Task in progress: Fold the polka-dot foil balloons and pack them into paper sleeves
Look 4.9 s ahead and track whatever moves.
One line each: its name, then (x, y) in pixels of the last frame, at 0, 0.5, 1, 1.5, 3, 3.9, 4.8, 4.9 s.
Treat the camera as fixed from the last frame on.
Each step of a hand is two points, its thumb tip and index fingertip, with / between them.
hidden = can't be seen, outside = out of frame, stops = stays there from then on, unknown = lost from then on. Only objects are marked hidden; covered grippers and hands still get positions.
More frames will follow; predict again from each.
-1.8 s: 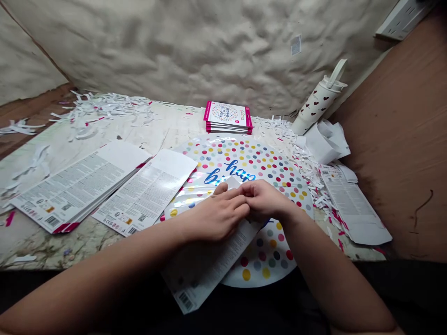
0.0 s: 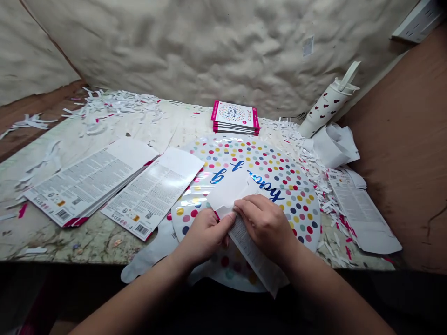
white and pink paper sleeve: (246, 231) (249, 226) (241, 211) (238, 200) (234, 191) (236, 198) (227, 120) (227, 120)
polka-dot foil balloon: (250, 195) (250, 195) (250, 195) (250, 195) (250, 195) (250, 195) (243, 202) (247, 205)
left hand: (238, 215)/(229, 244) (235, 215)/(230, 241) (216, 211)/(216, 184) (227, 243)/(227, 238) (220, 211)/(222, 214) (228, 210)/(233, 222) (217, 248)/(231, 227) (200, 223)/(209, 203)
right hand: (242, 210)/(234, 211) (287, 191)/(276, 186) (262, 218)/(249, 202) (252, 241)/(241, 239) (238, 230)/(231, 218) (277, 212)/(273, 191) (237, 169)/(239, 173) (244, 186)/(243, 188)

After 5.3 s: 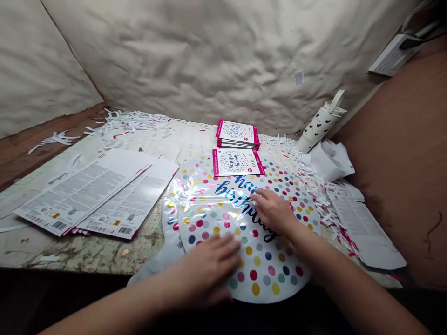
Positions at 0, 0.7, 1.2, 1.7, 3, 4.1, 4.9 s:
white and pink paper sleeve: (238, 163) (234, 125) (249, 155) (249, 155) (249, 155) (220, 154) (236, 130)
polka-dot foil balloon: (248, 219) (241, 209) (247, 207) (244, 210) (243, 189) (227, 185) (223, 181)
left hand: (226, 287)/(241, 254) (242, 279)/(241, 276) (231, 282)/(227, 287) unknown
right hand: (257, 205)/(250, 197) (245, 139)/(236, 132) (251, 236)/(246, 233) (282, 267)/(261, 257) (294, 191)/(299, 188) (235, 158)/(242, 153) (254, 122)/(258, 120)

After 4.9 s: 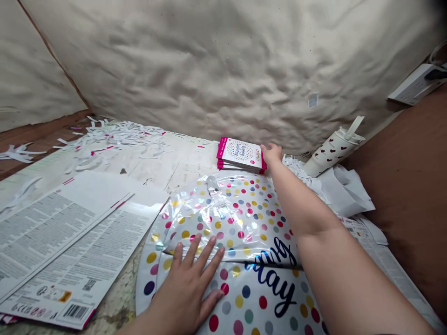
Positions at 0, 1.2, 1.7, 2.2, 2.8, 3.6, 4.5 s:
polka-dot foil balloon: (227, 223) (234, 223) (217, 218) (212, 211) (239, 295) (242, 290) (252, 325)
left hand: (220, 287)/(229, 251) (273, 311)/(259, 252) (188, 286)/(204, 274) (205, 303)/(210, 260) (179, 234)/(179, 236) (225, 199)/(213, 186) (249, 267)/(246, 257)
right hand: (263, 144)/(267, 141) (292, 251)/(320, 213) (213, 274)/(197, 243) (259, 207)/(252, 203) outside outside (306, 264)/(296, 248)

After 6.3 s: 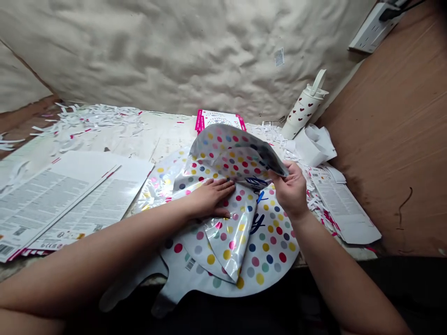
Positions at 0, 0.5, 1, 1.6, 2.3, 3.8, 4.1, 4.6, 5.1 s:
polka-dot foil balloon: (227, 191) (212, 213) (215, 219) (213, 206) (216, 201) (223, 206) (207, 208) (225, 193) (211, 207)
left hand: (232, 218)/(237, 187) (180, 161)/(186, 153) (246, 219)/(255, 200) (179, 196)/(185, 183) (223, 244)/(223, 213) (212, 213)/(204, 220) (221, 225)/(224, 221) (139, 195)/(137, 181) (197, 225)/(201, 222)
right hand: (271, 171)/(272, 167) (245, 242)/(227, 235) (256, 244)/(250, 214) (254, 199)/(256, 210) (250, 223)/(242, 215) (216, 205)/(208, 189) (220, 200)/(212, 190) (233, 200)/(231, 194) (229, 190)/(220, 191)

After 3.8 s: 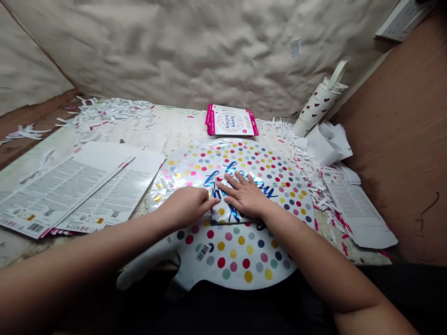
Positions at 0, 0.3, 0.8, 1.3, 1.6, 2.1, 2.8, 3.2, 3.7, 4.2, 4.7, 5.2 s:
polka-dot foil balloon: (230, 200) (215, 201) (234, 187) (220, 200) (220, 197) (216, 194) (227, 197) (254, 190) (254, 188) (253, 194) (246, 200) hidden
white and pink paper sleeve: (61, 186) (61, 186) (61, 186) (61, 186) (61, 186) (61, 186) (61, 186) (61, 184) (192, 222) (199, 239) (203, 243) (211, 235)
left hand: (220, 206)/(212, 212) (229, 218)/(231, 215) (151, 184)/(149, 171) (207, 216)/(209, 214) (209, 212)/(206, 215) (202, 213)/(200, 213) (173, 200)/(181, 202) (86, 189)/(84, 189) (222, 238)/(219, 239) (225, 203)/(228, 202) (228, 210)/(227, 210) (229, 209)/(236, 205)
right hand: (224, 198)/(217, 183) (228, 194)/(220, 184) (241, 194)/(239, 188) (239, 183)/(229, 185) (235, 186)/(233, 186) (235, 184)/(233, 177) (236, 196)/(234, 186) (261, 194)/(260, 185) (261, 183)/(264, 181) (261, 191)/(263, 193) (240, 183)/(251, 185) (235, 198)/(234, 194)

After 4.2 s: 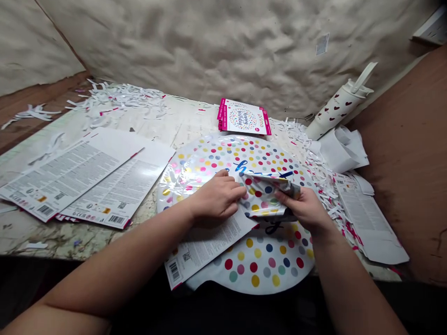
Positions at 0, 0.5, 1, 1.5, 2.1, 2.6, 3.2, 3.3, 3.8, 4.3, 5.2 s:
polka-dot foil balloon: (265, 196) (258, 202) hidden hidden hidden hidden hidden hidden hidden hidden hidden
white and pink paper sleeve: (208, 237) (211, 242) (227, 238) (291, 179) (282, 249) (264, 244) (259, 218) (260, 205) (247, 208) (249, 204) (250, 197)
left hand: (236, 203)/(239, 202) (239, 211)/(238, 210) (242, 210)/(249, 206) (250, 205)/(250, 165) (243, 205)/(237, 215) (248, 221)/(239, 240) (241, 213)/(241, 221) (249, 218)/(248, 220) (224, 248)/(238, 244) (234, 239)/(230, 240) (234, 215)/(233, 215)
right hand: (275, 194)/(276, 196) (254, 184)/(263, 187) (250, 200)/(248, 196) (277, 200)/(273, 182) (289, 169)/(282, 179) (259, 209)/(250, 210) (307, 202)/(316, 183) (271, 233)/(274, 197) (256, 250)/(244, 241) (257, 242)/(254, 245) (253, 238)/(238, 224)

